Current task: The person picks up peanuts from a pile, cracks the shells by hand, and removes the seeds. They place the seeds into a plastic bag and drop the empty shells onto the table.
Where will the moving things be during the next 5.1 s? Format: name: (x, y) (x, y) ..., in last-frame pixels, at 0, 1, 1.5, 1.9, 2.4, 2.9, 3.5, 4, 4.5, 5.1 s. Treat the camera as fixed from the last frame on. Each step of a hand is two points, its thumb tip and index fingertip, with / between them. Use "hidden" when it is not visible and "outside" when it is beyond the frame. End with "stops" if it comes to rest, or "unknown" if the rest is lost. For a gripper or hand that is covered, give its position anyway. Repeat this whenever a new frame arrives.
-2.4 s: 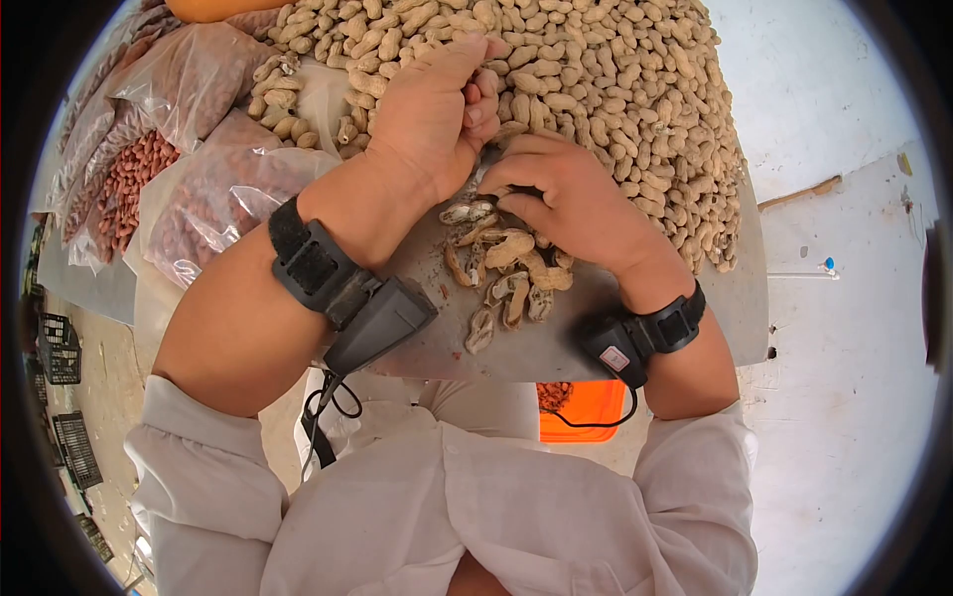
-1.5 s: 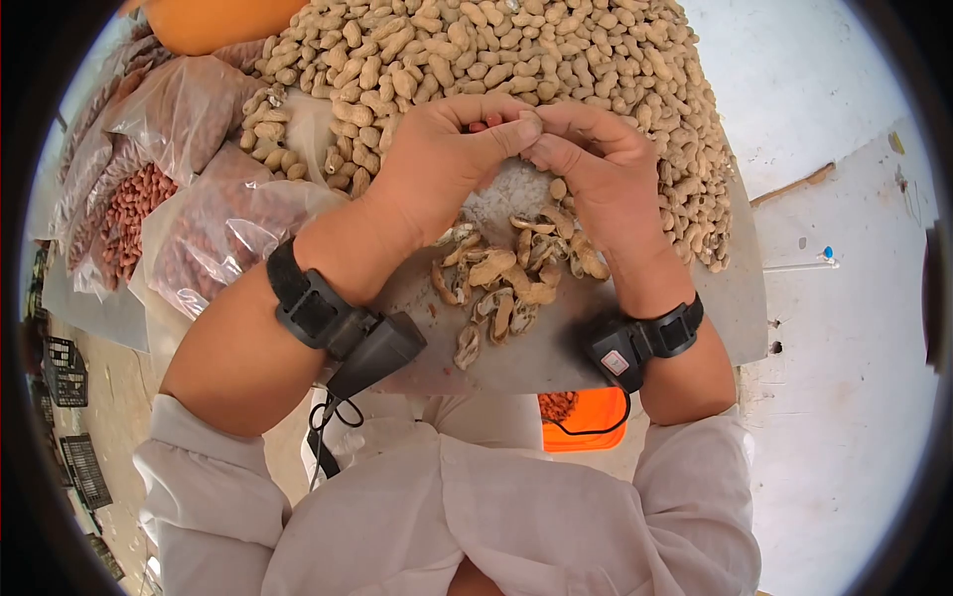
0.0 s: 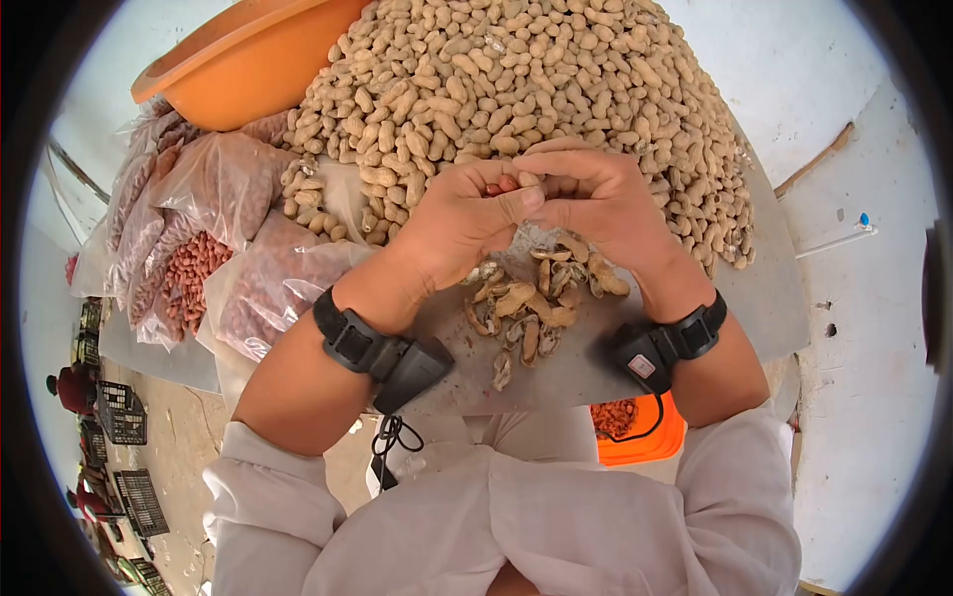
tan peanut pod: (529, 180) (529, 176) (557, 150) (551, 155) (514, 195) (523, 166) (549, 176) (530, 176) (524, 183) hidden
handful of red peanut kernels: (500, 185) (483, 187) (475, 189) (487, 203) (502, 221) (499, 213) (502, 195) (500, 199) (499, 202) (465, 255)
left hand: (535, 183)/(537, 198) (509, 166)/(522, 173) (514, 174)/(522, 187) (530, 187)/(548, 198) (508, 178)/(512, 205) (505, 168)/(525, 182) (539, 189)/(541, 185) (511, 169)/(521, 175) (492, 168)/(508, 178) (464, 106)/(484, 109)
right hand: (533, 210)/(520, 166) (527, 204)/(522, 161) (555, 171)/(543, 120) (553, 183)/(537, 128) (536, 205)/(500, 171) (543, 178)/(517, 150) (554, 171)/(531, 168) (538, 179)/(522, 163) (532, 188)/(519, 167) (549, 213)/(548, 207)

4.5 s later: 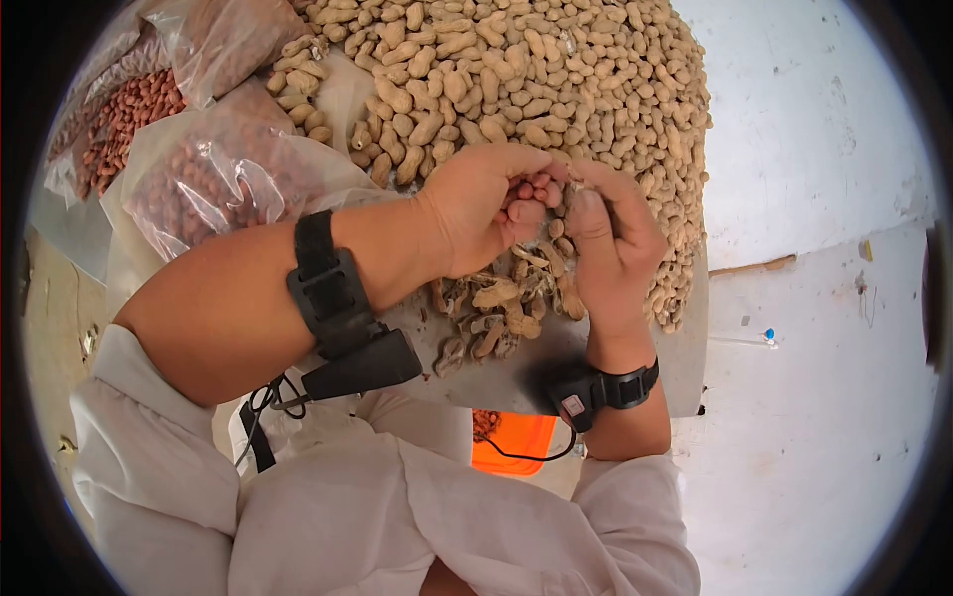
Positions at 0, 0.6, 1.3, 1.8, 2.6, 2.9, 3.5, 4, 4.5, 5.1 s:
handful of red peanut kernels: (533, 189) (484, 227) (415, 283) hidden hidden hidden hidden hidden hidden hidden
clear plastic bag of kernels: (223, 176) (223, 176) (223, 176) (270, 178) (218, 191) (221, 201) (229, 225) (234, 200) stops
left hand: (544, 155)/(556, 173) (588, 91)/(596, 105) (428, 303)/(419, 299) (335, 285)/(330, 278) (259, 218)/(264, 207) (266, 229)/(271, 212) (315, 267)/(320, 240) (407, 455)/(444, 413) (459, 416)/(501, 348) (461, 357)/(481, 294)
right hand: (579, 195)/(576, 170) (572, 222)/(565, 215) (569, 218)/(563, 202) (562, 221)/(557, 208) (557, 222)/(550, 208) (557, 221)/(551, 209) (556, 220)/(551, 204) (595, 204)/(580, 184) (530, 300)/(531, 248) (472, 373)/(481, 268)

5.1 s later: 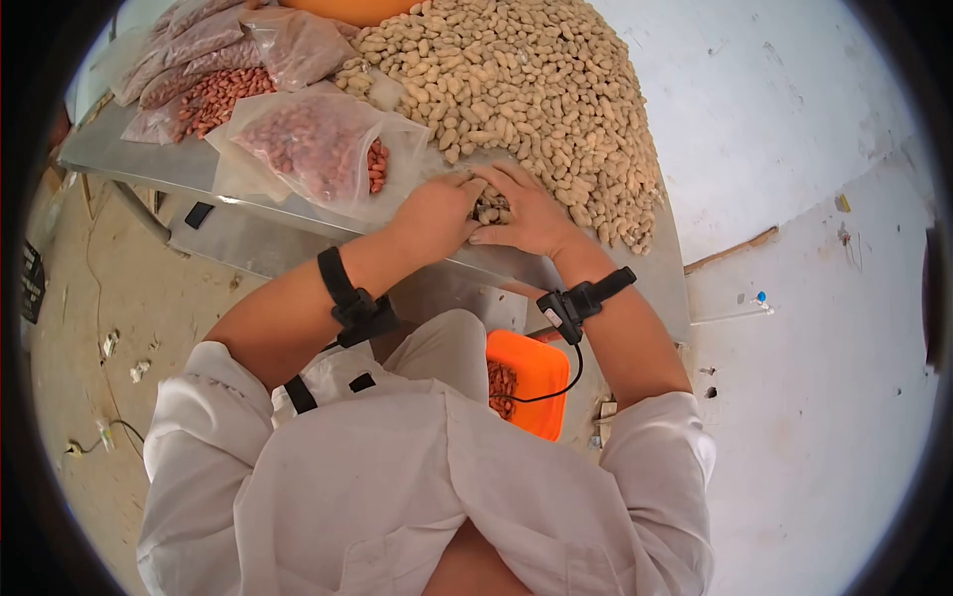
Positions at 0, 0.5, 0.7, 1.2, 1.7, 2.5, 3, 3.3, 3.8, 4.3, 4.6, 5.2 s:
bunch of empty peanut shells: (488, 204) (481, 203) (484, 202) (487, 200) (505, 203) (653, 251) (626, 401) hidden hidden hidden hidden hidden
small bunch of shell scraps: hidden hidden hidden hidden (487, 201) (487, 201) (487, 201) (487, 201) (487, 201) (486, 186) (483, 182) (471, 196)
left hand: (471, 227)/(480, 183) (463, 213)/(462, 203) (465, 214)/(465, 208) (465, 201)/(466, 195) (456, 193)/(460, 185) (457, 196)/(465, 186) (462, 193)/(467, 188) (462, 190)/(467, 183) (440, 161)/(449, 154) (433, 159)/(442, 152) stops
right hand: (479, 242)/(479, 171) (468, 230)/(470, 179) (473, 224)/(479, 182) (485, 215)/(492, 195) (493, 205)/(504, 192) (677, 245)/(669, 236) (637, 388)/(630, 389) (603, 383)/(602, 383) (514, 249)/(556, 199) (476, 207)/(516, 168) (473, 191)/(510, 161) (451, 187)/(484, 164)

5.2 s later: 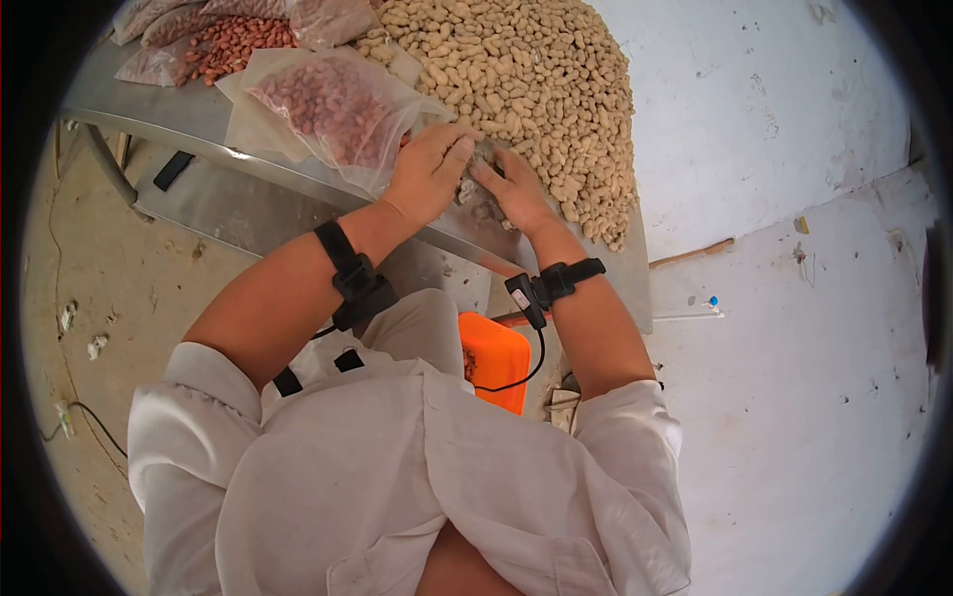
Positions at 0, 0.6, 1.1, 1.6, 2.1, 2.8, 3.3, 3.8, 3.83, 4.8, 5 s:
small bunch of shell scraps: (475, 182) (467, 173) (492, 187) (533, 211) (599, 279) (540, 378) hidden hidden hidden hidden hidden
left hand: (467, 141)/(473, 138) (469, 140)/(473, 137) (468, 141)/(472, 138) (475, 144)/(479, 144) (477, 149)/(480, 148) (479, 153)/(478, 150) (502, 181)/(508, 172) (578, 100)/(585, 96) (578, 93)/(586, 89) (543, 118)/(537, 121) (544, 118)/(541, 120)
right hand: (471, 171)/(495, 154) (451, 179)/(465, 152) (490, 192)/(496, 183) (541, 215)/(540, 209) (611, 282)/(615, 275) (553, 375)/(555, 377) (614, 361)/(612, 364) (609, 169)/(608, 157) (597, 159)/(597, 146) (554, 128)/(558, 118) (560, 125)/(558, 116)

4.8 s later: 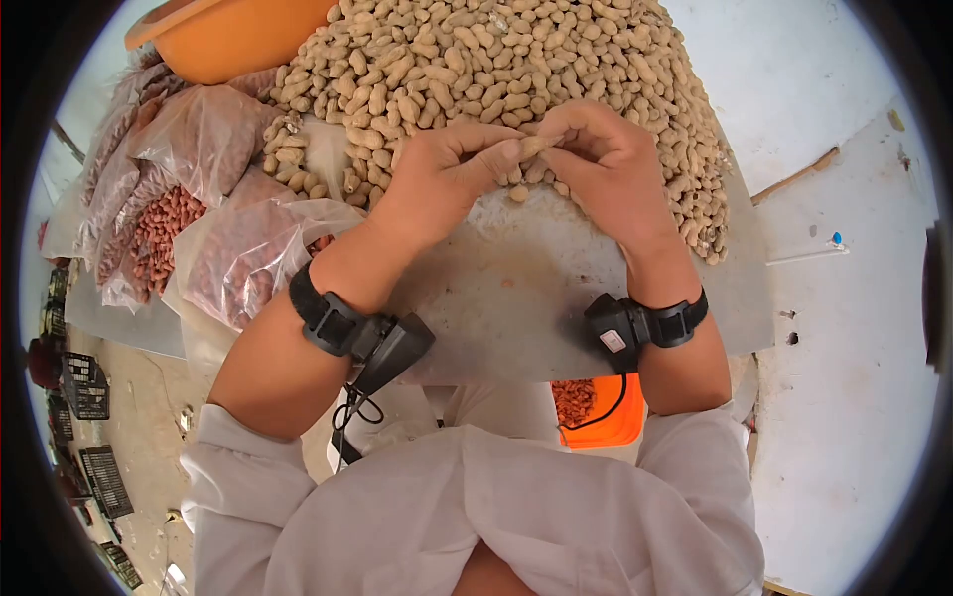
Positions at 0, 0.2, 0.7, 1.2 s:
left hand: (515, 151)/(518, 148) (518, 149)/(523, 145) (519, 173)/(523, 152) (521, 174)/(519, 173)
right hand: (547, 154)/(544, 134) (553, 147)/(544, 128) (539, 157)/(528, 140) (532, 160)/(523, 165)

